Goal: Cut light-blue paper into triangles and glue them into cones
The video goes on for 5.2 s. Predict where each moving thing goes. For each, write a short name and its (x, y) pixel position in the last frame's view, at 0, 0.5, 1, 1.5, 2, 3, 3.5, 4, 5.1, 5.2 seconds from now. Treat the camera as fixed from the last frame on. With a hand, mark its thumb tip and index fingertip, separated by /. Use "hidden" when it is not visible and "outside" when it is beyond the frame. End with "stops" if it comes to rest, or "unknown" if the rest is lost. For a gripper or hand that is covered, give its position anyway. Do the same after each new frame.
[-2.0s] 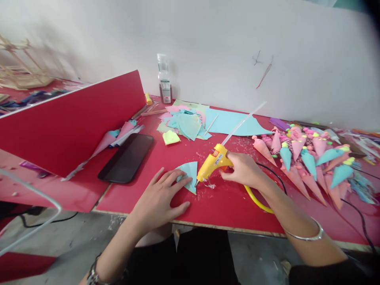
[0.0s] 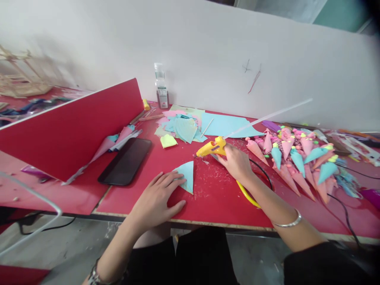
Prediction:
yellow hot glue gun: (213, 147) (237, 139) stops
light-blue paper cone piece: (186, 176) (184, 171) (186, 159) (220, 150) (216, 161) (223, 152) (224, 152) (225, 151) (221, 155) (221, 155)
left hand: (182, 201)/(187, 182) (175, 174)/(167, 164) (177, 155)/(174, 156) (211, 145)/(212, 133) (210, 157)/(213, 144) (214, 155)/(213, 151) (212, 150)/(213, 154) (210, 150)/(214, 147) (213, 154)/(211, 162) (212, 152)/(211, 162)
right hand: (219, 154)/(221, 148) (240, 147)/(239, 144) (244, 151)/(246, 160) (225, 150)/(219, 154) (217, 160)/(211, 163) (221, 153)/(222, 156) (222, 151)/(221, 154) (224, 150)/(222, 153) (226, 148)/(223, 156) (227, 147)/(224, 156)

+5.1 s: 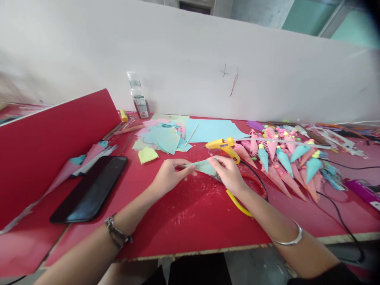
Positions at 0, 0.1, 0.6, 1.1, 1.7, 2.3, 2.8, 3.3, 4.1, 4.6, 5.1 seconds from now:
light-blue paper cone piece: (205, 166) (205, 166) (204, 170) (202, 170) (203, 172) (202, 169) (195, 174) (196, 180) (163, 177) stops
left hand: (196, 167)/(195, 175) (194, 166)/(195, 176) (196, 170)/(193, 184) (194, 167)/(192, 189) (193, 166)/(192, 191) (192, 167)/(182, 194) (189, 165)/(191, 178) (192, 178)/(197, 173) (170, 165)/(163, 143) (173, 148)/(171, 141) unknown
right hand: (209, 159)/(208, 167) (210, 158)/(208, 167) (208, 161)/(198, 165) (208, 162)/(207, 172) (208, 161)/(212, 175) (206, 165)/(206, 172) (201, 171)/(207, 180) (205, 175)/(197, 181) stops

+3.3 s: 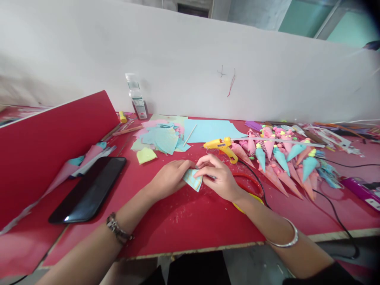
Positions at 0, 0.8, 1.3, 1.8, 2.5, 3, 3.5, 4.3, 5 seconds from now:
light-blue paper cone piece: (193, 179) (164, 180) stops
light-blue paper cone piece: hidden hidden hidden hidden (174, 196) (184, 207) (187, 209) (187, 204) (186, 205)
left hand: (189, 178)/(195, 172) (169, 165)/(161, 144) (172, 148)/(169, 141) unknown
right hand: (202, 174)/(195, 180) (203, 174)/(194, 179) (203, 174)/(195, 181) (202, 175)/(194, 182) (195, 191)/(185, 189) (198, 219)/(192, 220) (211, 214)/(206, 215) (206, 212)/(204, 216) (213, 208)/(207, 210)

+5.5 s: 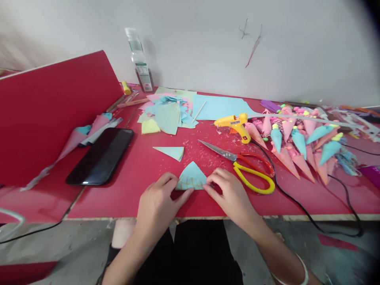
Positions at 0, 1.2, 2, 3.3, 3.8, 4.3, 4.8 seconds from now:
light-blue paper cone piece: (192, 178) (194, 179) (198, 195) (199, 195) (198, 196) (202, 194) (203, 195)
left hand: (190, 188)/(179, 190) (176, 185)/(179, 173) (189, 219)/(193, 199) (182, 202)/(178, 206) (179, 205)/(184, 198) (178, 203)/(185, 194) (179, 203)/(189, 194)
right hand: (206, 184)/(208, 188) (222, 187)/(212, 187) (206, 225)/(196, 199) (202, 194)/(205, 197) (193, 202)/(203, 188) (214, 195)/(210, 182) (223, 192)/(211, 191)

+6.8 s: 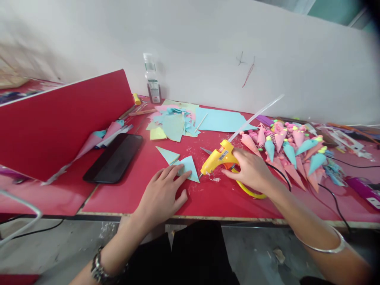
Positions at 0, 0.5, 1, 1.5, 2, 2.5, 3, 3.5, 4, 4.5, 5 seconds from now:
yellow hot glue gun: (218, 158) (217, 160) (216, 158) (215, 155) (218, 160) (214, 152) (211, 145) (208, 141) (226, 135) (226, 135) (230, 134)
light-blue paper cone piece: (189, 168) (189, 168) (190, 168) (190, 168) (190, 168) (190, 168) (190, 170) (190, 169) (189, 169) (198, 167) (207, 143)
left hand: (185, 189)/(192, 173) (185, 188)/(191, 173) (185, 188)/(191, 173) (185, 188)/(188, 171) (185, 189)/(189, 172) (185, 189)/(189, 172) (184, 189)/(189, 172) (184, 189)/(189, 172) (181, 177)/(179, 161) (185, 166)/(182, 167) (197, 133)/(192, 135)
right hand: (224, 167)/(228, 158) (227, 167)/(229, 163) (229, 165)/(228, 161) (227, 162)/(227, 157) (231, 167)/(230, 163) (226, 159)/(225, 154) (220, 153)/(220, 150) (219, 149)/(218, 145) (232, 142)/(231, 142) (234, 141)/(235, 136) (230, 149)/(233, 155)

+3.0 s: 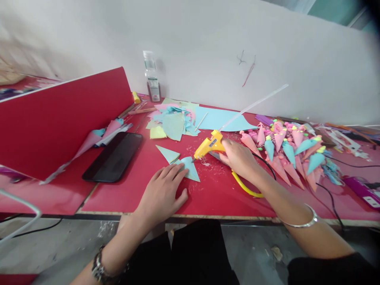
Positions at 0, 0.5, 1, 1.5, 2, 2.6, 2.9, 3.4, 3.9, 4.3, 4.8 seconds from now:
yellow hot glue gun: (211, 144) (208, 141) (226, 134) (226, 135) (230, 133) stops
light-blue paper cone piece: (190, 169) (191, 169) (189, 169) (198, 166) (208, 143) (216, 150) (215, 154) (215, 151) (213, 151) (215, 150) (217, 148)
left hand: (185, 188)/(189, 171) (185, 188)/(189, 171) (181, 176)/(179, 160) (185, 165)/(182, 167) (198, 132)/(193, 134) (208, 142)/(204, 138) (209, 147)/(206, 139) (213, 148)/(210, 152) (217, 162)/(214, 146) (210, 153)/(210, 132) (210, 146)/(203, 156)
right hand: (220, 152)/(221, 150) (219, 148)/(218, 144) (232, 141)/(231, 141) (234, 141)/(235, 135) (231, 149)/(233, 154) (221, 153)/(210, 149) (219, 154)/(210, 153) (215, 151)/(219, 156) (215, 150)/(212, 151) (215, 153)/(220, 155) (217, 148)/(219, 152)

